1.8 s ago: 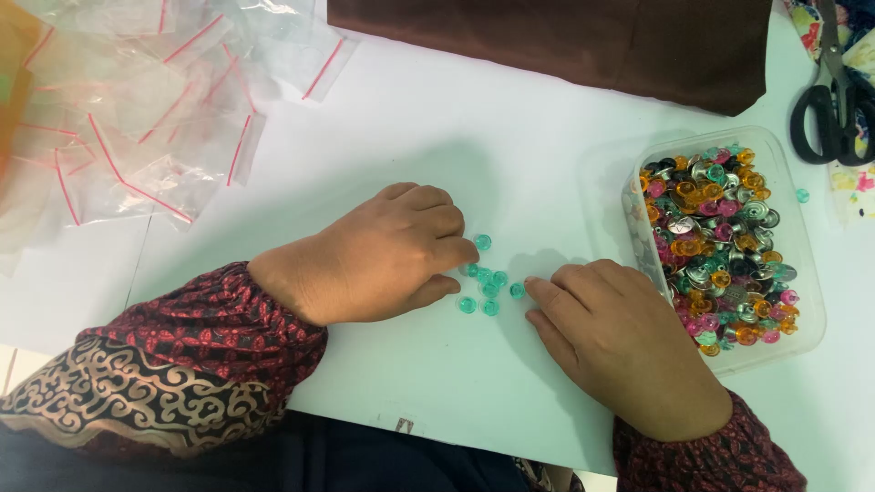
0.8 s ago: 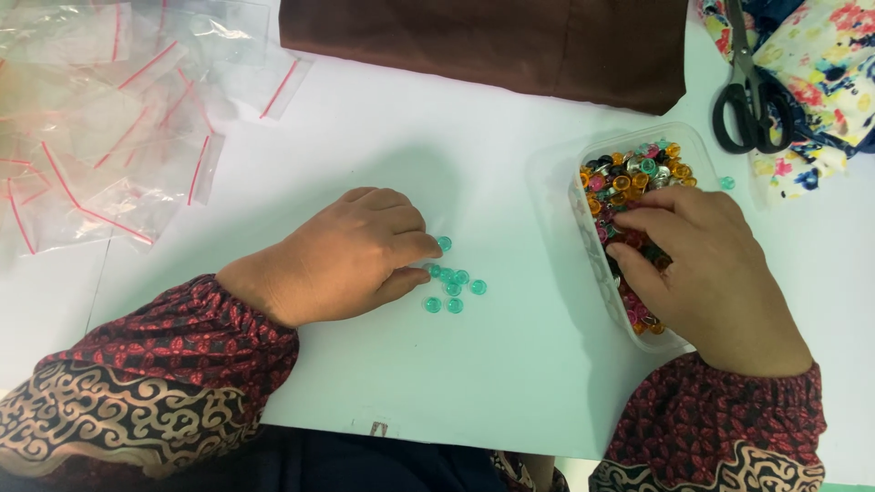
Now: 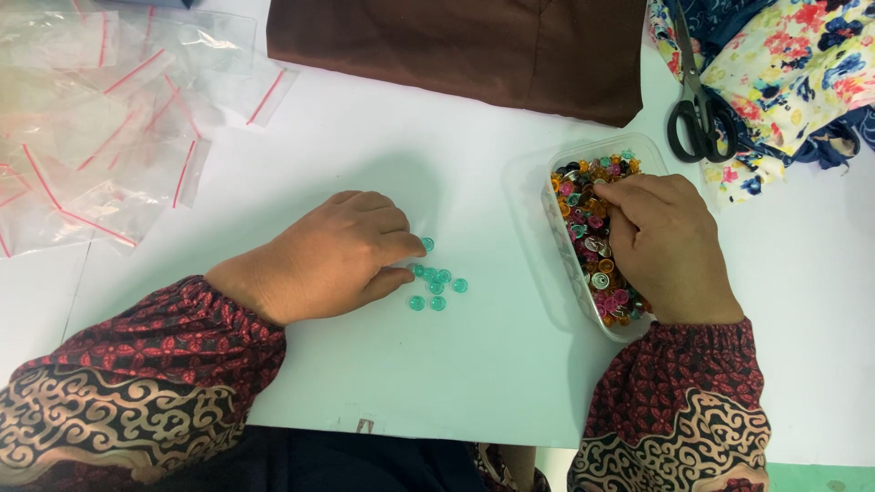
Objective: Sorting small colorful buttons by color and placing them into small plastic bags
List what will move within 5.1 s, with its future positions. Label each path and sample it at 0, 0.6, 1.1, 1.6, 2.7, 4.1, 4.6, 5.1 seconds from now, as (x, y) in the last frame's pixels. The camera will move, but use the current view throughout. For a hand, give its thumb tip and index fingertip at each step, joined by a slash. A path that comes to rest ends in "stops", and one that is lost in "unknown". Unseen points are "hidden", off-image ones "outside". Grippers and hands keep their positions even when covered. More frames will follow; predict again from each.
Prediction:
teal button: hidden hidden (587, 230) (477, 281) (435, 279) (442, 281) (456, 290) (456, 290)
left hand: (407, 276)/(414, 256) (409, 279)/(411, 258) (409, 276)/(408, 256) (416, 278)/(412, 261) (413, 289)/(414, 268) (406, 298)/(416, 268) (408, 296)/(416, 270) (416, 293)/(416, 272)
right hand: (621, 204)/(596, 185) (589, 244)/(573, 224) (585, 233)/(584, 222) (485, 286)/(491, 284) (452, 283)/(438, 281) (460, 291)/(449, 281) (486, 281)/(471, 277) (477, 288)/(472, 285)

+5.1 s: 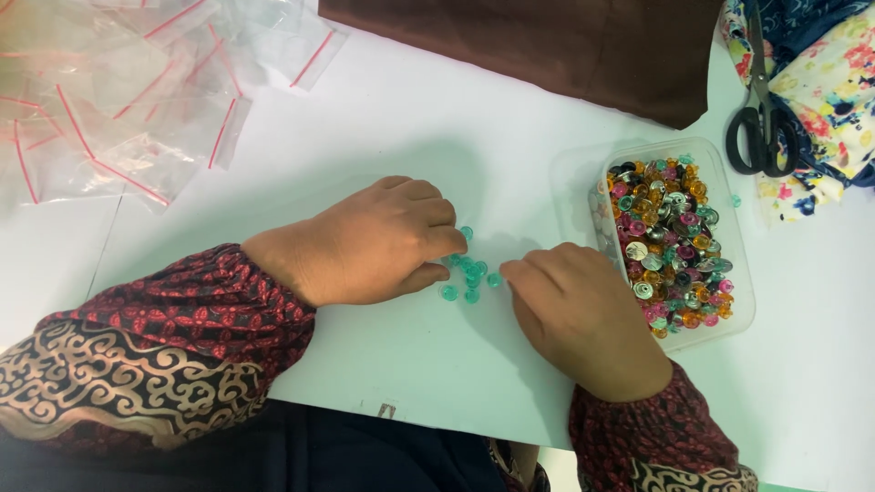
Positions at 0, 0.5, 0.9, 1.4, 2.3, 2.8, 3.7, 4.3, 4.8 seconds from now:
teal button: (465, 234) (465, 234) (465, 234) (465, 234) (465, 234) (462, 253) hidden hidden hidden
left hand: (446, 276)/(449, 253) (446, 260)/(439, 253) (435, 261)/(440, 279) (427, 260)/(446, 279) (417, 226)/(445, 229) (423, 243)/(460, 250) (360, 330)/(369, 328) (191, 403)/(172, 336) (172, 392)/(166, 349)
right hand: (515, 278)/(510, 275) (521, 274)/(500, 261) (519, 284)/(487, 272) (517, 286)/(483, 278) (526, 277)/(502, 264) (525, 268)/(500, 258) (540, 294)/(542, 259) (209, 247)/(186, 211) (204, 104)/(185, 68)

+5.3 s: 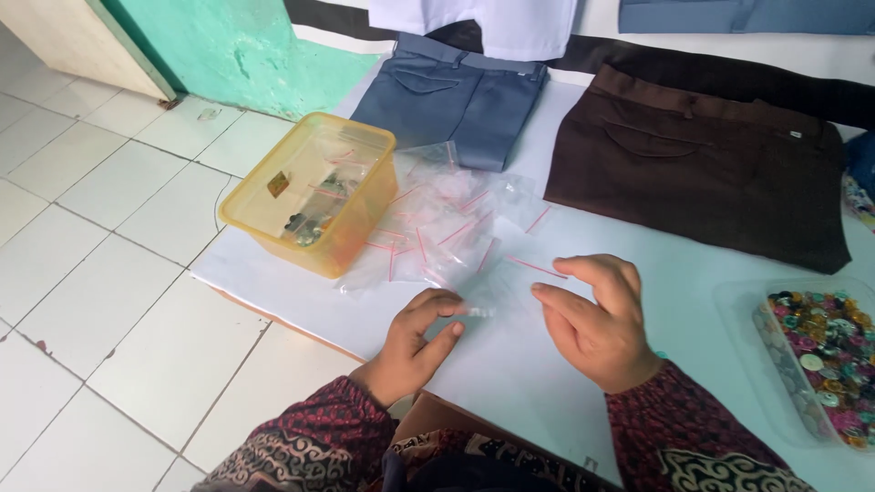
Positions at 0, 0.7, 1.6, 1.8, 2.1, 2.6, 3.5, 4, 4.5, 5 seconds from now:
small clear zip bag with red seal: (513, 287) (652, 284) (665, 264) (667, 264) (667, 268) (667, 275) (666, 275) (665, 269) (674, 266) (657, 284)
left hand: (460, 325)/(468, 310) (643, 253)/(657, 245) (660, 261)/(668, 255) (664, 261)/(668, 259) (665, 264)/(656, 264) (664, 274)/(658, 272) (664, 271)/(663, 263) (668, 268)/(673, 265) (651, 249)/(642, 259) (675, 287)/(689, 248)
right hand: (554, 286)/(537, 290) (687, 273)/(673, 269) (684, 266)/(695, 269) (688, 265)/(693, 267) (705, 264)/(706, 249) (684, 267)/(689, 269) (683, 282)/(683, 286) (677, 278)/(677, 274) (714, 266)/(699, 278) (678, 280)/(656, 277)

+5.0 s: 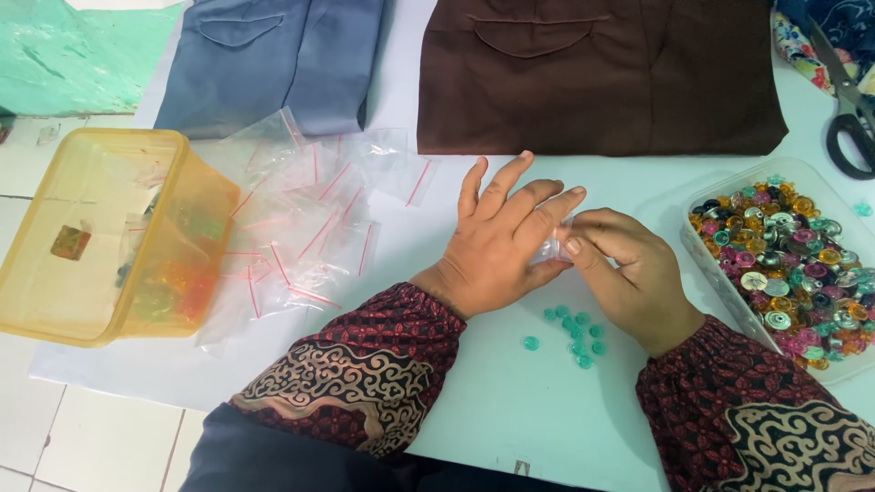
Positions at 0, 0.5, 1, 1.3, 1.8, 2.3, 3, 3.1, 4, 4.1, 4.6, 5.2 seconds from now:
small clear zip bag with red seal: (552, 247) (553, 242) (558, 238) (564, 238) (558, 242) (522, 194) (543, 220) (547, 227) (514, 175) (522, 187) (550, 223) (524, 181)
left hand: (576, 245)/(579, 196) (574, 246)/(572, 198) (577, 242)/(579, 194) (575, 238)/(581, 199) (571, 244)/(570, 205) (553, 215)/(528, 168) (567, 246)/(557, 194) (567, 249)/(559, 196) (540, 197)/(523, 153) (548, 212)/(536, 175) (574, 248)/(562, 195) (551, 206)/(529, 160)
right hand: (575, 239)/(553, 235) (584, 240)/(557, 228) (564, 245)/(564, 221) (563, 248)/(572, 224) (563, 252)/(570, 226) (544, 357)/(536, 318) (558, 318)/(541, 312) (586, 286)/(585, 277) (584, 277)/(581, 267) (576, 314)/(575, 286) (587, 281)/(581, 266) (605, 313)/(587, 301)

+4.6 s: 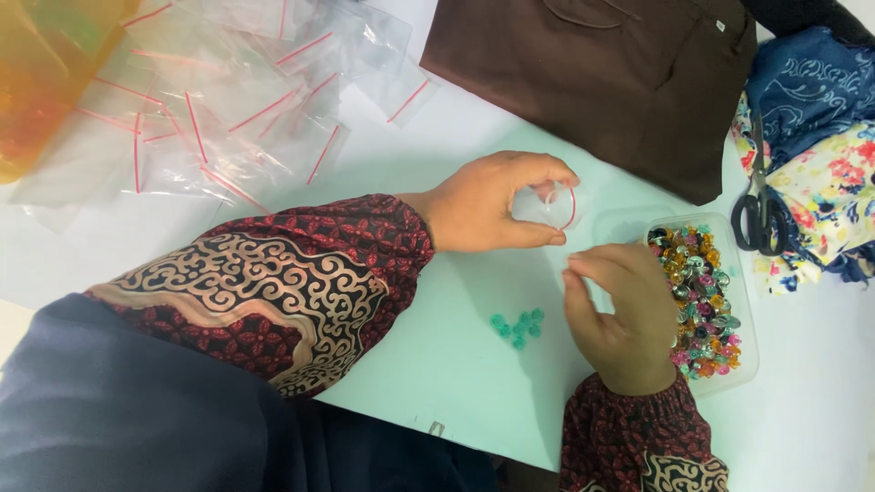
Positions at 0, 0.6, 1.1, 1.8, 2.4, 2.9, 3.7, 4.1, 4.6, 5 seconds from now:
small clear zip bag with red seal: (548, 205) (541, 153) (547, 210) (548, 156) (553, 203) (560, 266) (561, 167) (561, 204) (563, 226) (561, 277)
small bunch of teal buttons: hidden hidden hidden hidden hidden hidden (510, 328) (514, 325) (547, 299) (610, 289)
left hand: (563, 239)/(571, 182) (558, 189)/(557, 132) (558, 249)/(572, 193) (563, 200)/(563, 151) (565, 240)/(574, 181) (564, 298)/(588, 247) (572, 206)/(573, 144) (572, 238)/(582, 181) (566, 257)/(584, 204) (559, 305)/(589, 258)
right hand: (562, 273)/(567, 258) (558, 306)/(544, 290) (547, 304)/(546, 286) (541, 328)/(535, 301) (539, 305)/(539, 293) (613, 280)/(619, 276) (545, 312)/(542, 293) (509, 347)/(514, 318) (551, 303)/(550, 300) (619, 292)/(627, 298)

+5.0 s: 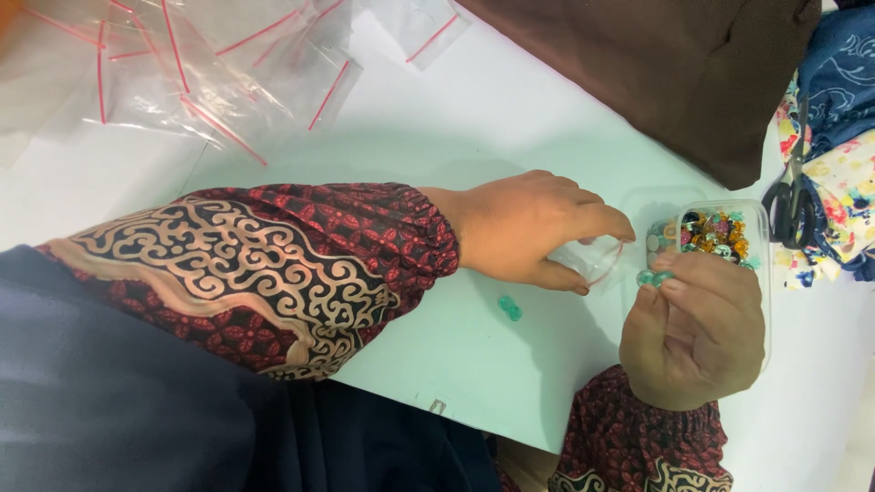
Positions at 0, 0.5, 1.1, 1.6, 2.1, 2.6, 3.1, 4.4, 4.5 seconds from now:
small clear zip bag with red seal: (591, 257) (593, 251) (600, 173) (602, 165) (599, 188) (599, 192) (593, 215) (585, 247) (585, 247)
small bunch of teal buttons: (510, 307) (510, 307) (510, 307) (510, 307) (512, 308) (504, 317) (593, 314) hidden hidden
left hand: (585, 287)/(626, 239) (587, 282)/(627, 233) (612, 214)/(631, 146) (608, 202)/(628, 140) (600, 219)/(630, 167) (599, 223)/(629, 172) (591, 243)/(625, 201) (577, 272)/(613, 233) (578, 273)/(613, 234)
right hand: (660, 281)/(670, 289) (664, 276)/(668, 284) (610, 273)/(617, 270) (536, 301)/(544, 285) (497, 335)/(503, 294) (505, 320)/(505, 313) (598, 312)/(603, 310) (636, 282)/(644, 284) (637, 282)/(644, 284)

